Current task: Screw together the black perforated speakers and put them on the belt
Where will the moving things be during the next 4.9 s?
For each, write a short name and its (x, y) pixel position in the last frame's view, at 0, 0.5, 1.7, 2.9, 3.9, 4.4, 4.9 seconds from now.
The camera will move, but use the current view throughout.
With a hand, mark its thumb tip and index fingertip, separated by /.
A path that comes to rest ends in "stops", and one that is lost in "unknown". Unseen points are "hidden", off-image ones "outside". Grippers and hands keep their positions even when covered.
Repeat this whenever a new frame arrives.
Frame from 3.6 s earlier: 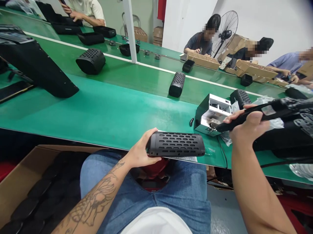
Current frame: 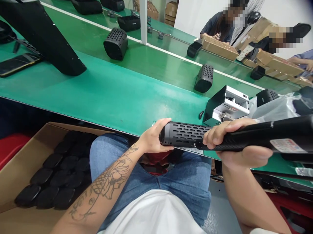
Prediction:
black perforated speaker: (185, 135) (185, 135) (186, 135) (173, 134) (190, 139) (183, 132) (184, 132)
black electric screwdriver: (259, 137) (253, 135) (264, 134) (206, 122) (277, 106) (281, 106) (299, 126)
left hand: (172, 148)/(172, 119) (172, 148)/(172, 119) (172, 147)/(171, 120) (173, 148)/(172, 120) (197, 172)/(216, 169) (201, 146)/(200, 123) (198, 145)/(200, 123)
right hand: (270, 154)/(230, 131) (247, 151)/(221, 132) unknown

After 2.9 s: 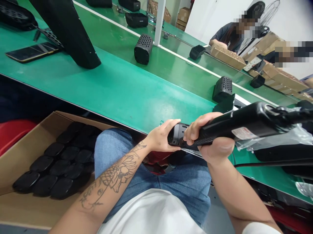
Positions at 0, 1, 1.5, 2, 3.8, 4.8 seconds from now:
black perforated speaker: (182, 135) (197, 141) (191, 134) (192, 134) (191, 134) (194, 133)
black electric screwdriver: (232, 125) (288, 118) (293, 118) (311, 139) (298, 121) (289, 138)
left hand: (180, 149)/(182, 122) (203, 174)/(222, 174) (207, 150)/(209, 127) (204, 149)/(208, 127) (205, 149)/(207, 128) (192, 146)/(203, 127)
right hand: (228, 147)/(203, 125) (294, 112)/(277, 112) (305, 110)/(283, 112) outside/(303, 125) (305, 111)/(287, 112) (299, 150)/(253, 126)

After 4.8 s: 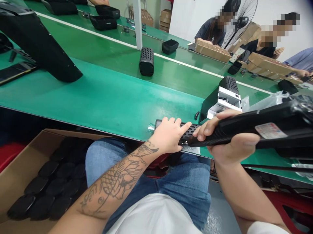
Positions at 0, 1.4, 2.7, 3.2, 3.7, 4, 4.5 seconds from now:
black perforated speaker: (182, 132) (182, 133) (170, 140) (169, 141) (167, 141) (186, 135) (179, 111)
black electric screwdriver: (249, 127) (249, 124) (211, 118) (199, 119) (197, 123) (269, 101) (279, 105)
left hand: (182, 145)/(190, 124) (182, 145)/(189, 124) (182, 120)/(176, 121) (178, 124)/(176, 121) (178, 123)/(174, 123) (172, 131)/(174, 121) (162, 128)/(156, 108)
right hand: (255, 138)/(222, 118) (288, 134)/(228, 116) (203, 132)/(183, 113) (185, 137)/(176, 122) (178, 145)/(169, 125) (278, 91)/(249, 91) (266, 101)/(257, 101)

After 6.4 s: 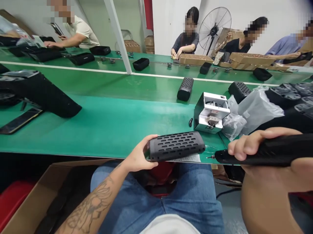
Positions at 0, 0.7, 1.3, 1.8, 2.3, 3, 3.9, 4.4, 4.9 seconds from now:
black electric screwdriver: (271, 151) (249, 139) (241, 141) (250, 106) (249, 119) (219, 143) (211, 142) (245, 107) (240, 126)
left hand: (157, 163)/(158, 136) (158, 165)/(161, 138) (158, 165)/(161, 138) (160, 164)/(162, 136) (164, 164)/(163, 137) stops
right hand: outside/(268, 136) (248, 144)/(229, 135) (239, 154)/(222, 142) (247, 99)/(241, 101) (285, 115)/(254, 108) (230, 158)/(204, 137) (215, 160)/(195, 141) (242, 99)/(237, 101) (264, 101)/(248, 103)

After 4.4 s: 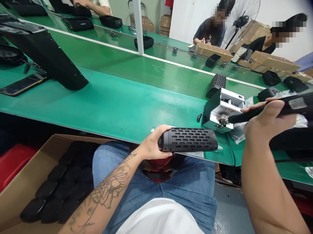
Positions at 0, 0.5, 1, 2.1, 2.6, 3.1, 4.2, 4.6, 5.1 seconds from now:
black perforated speaker: (188, 140) (188, 139) (175, 140) (174, 142) (183, 142) (185, 135) stops
black electric screwdriver: (274, 109) (270, 127) (219, 128) (220, 135) (274, 106) (288, 128) (275, 132) (267, 131) (276, 104)
left hand: (170, 154)/(172, 128) (170, 154)/(172, 128) (171, 155)/(171, 127) (172, 156)/(169, 130) (186, 192)/(193, 184) (196, 149)/(197, 127) (197, 146)/(196, 124) (197, 146)/(196, 125) (192, 148)/(195, 126)
right hand: (274, 100)/(265, 101) outside/(290, 103) (203, 147)/(190, 125) (205, 166)/(188, 138) (270, 99)/(260, 102) outside/(307, 110) (266, 146)/(241, 131) (254, 143)/(237, 131) (266, 98)/(262, 101)

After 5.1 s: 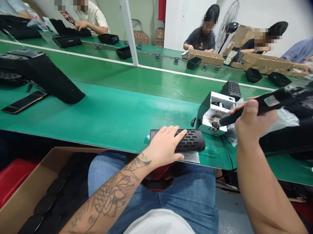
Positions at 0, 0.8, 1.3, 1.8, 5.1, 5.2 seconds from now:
black perforated speaker: (178, 140) (175, 142) (174, 142) (173, 142) (168, 140) (162, 130)
black electric screwdriver: (259, 106) (223, 132) (207, 132) (207, 135) (215, 117) (197, 124)
left hand: (184, 155)/(186, 131) (171, 127)/(168, 121) (173, 128)/(169, 121) (173, 128)/(169, 121) (154, 159)/(155, 130) (148, 147)/(146, 124)
right hand: (249, 100)/(246, 104) (207, 135)/(202, 125) (189, 144)/(187, 132) (188, 149)/(185, 135) (241, 125)/(207, 135) (207, 118)/(190, 131)

